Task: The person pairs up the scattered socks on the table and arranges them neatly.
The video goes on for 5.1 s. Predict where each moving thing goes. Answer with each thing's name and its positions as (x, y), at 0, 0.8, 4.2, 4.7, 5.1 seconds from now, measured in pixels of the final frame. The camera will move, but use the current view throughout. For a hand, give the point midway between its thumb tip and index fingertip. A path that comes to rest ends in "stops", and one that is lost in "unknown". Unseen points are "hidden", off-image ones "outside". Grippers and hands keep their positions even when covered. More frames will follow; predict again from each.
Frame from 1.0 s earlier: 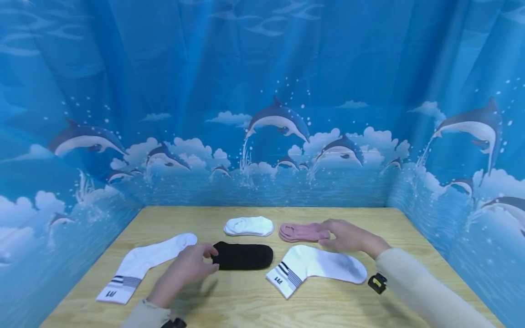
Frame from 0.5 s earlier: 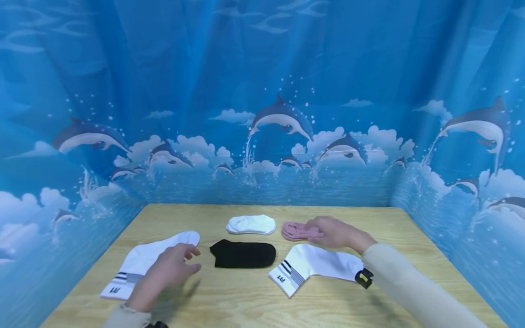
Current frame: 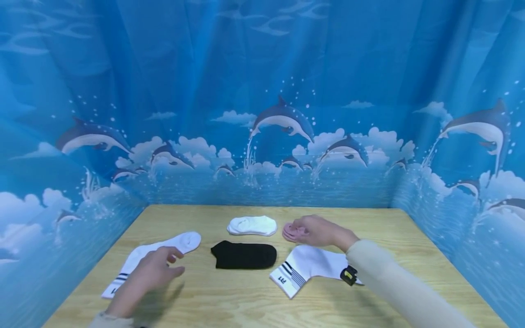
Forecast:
white crew sock with black stripes: (147, 251) (147, 251) (157, 259) (161, 253) (169, 249)
left hand: (182, 264) (151, 269) unknown
right hand: (291, 235) (259, 235) (196, 243) (201, 236) (208, 232)

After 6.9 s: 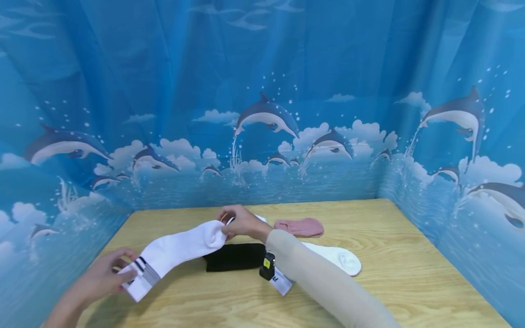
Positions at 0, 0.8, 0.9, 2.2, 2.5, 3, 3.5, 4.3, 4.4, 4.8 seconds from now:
white crew sock with black stripes: (176, 249) (187, 246) (188, 246) (206, 241) (211, 239) (217, 238) (224, 237) (230, 234) (232, 235) (236, 233)
left hand: (137, 267) (150, 262) (151, 261) (170, 255) (175, 254) (180, 253) (185, 250) (194, 249) (195, 248) (198, 247)
right hand: (218, 230) (229, 227) (230, 227) (245, 224) (249, 223) (255, 222) (261, 222) (269, 220) stops

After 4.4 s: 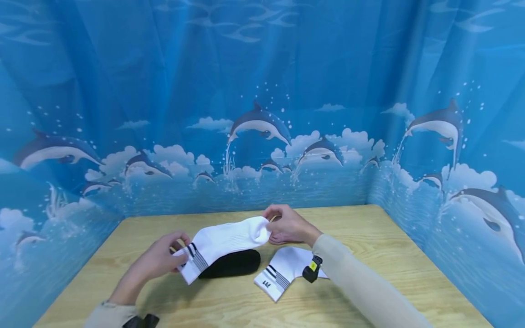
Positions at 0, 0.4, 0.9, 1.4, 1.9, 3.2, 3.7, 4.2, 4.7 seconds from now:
white crew sock with black stripes: (225, 240) (229, 238) (233, 237) (238, 238) (243, 239) (255, 241) (260, 242) (264, 242) (269, 244)
left hand: (188, 253) (191, 253) (196, 251) (201, 251) (206, 252) (218, 253) (223, 252) (227, 252) (233, 253)
right hand: (262, 225) (266, 225) (270, 223) (276, 225) (281, 227) (294, 232) (299, 232) (301, 232) (307, 233)

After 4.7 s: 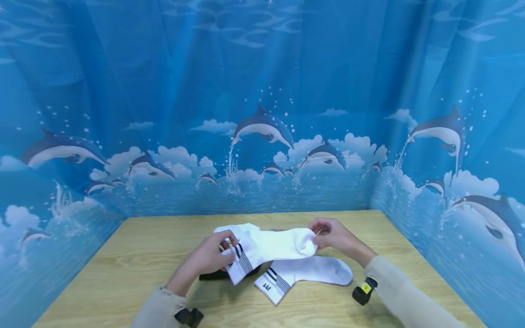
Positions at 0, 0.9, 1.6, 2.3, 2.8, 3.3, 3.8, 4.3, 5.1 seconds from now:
white crew sock with black stripes: (271, 246) (284, 250) (292, 253) (298, 256) (302, 259) (303, 262) stops
left hand: (234, 255) (247, 257) (255, 260) (262, 263) (265, 267) (268, 269) (268, 268) (269, 270) (283, 274)
right hand: (308, 237) (321, 242) (329, 245) (335, 250) (340, 252) (342, 254) (341, 256) (340, 261) (324, 264)

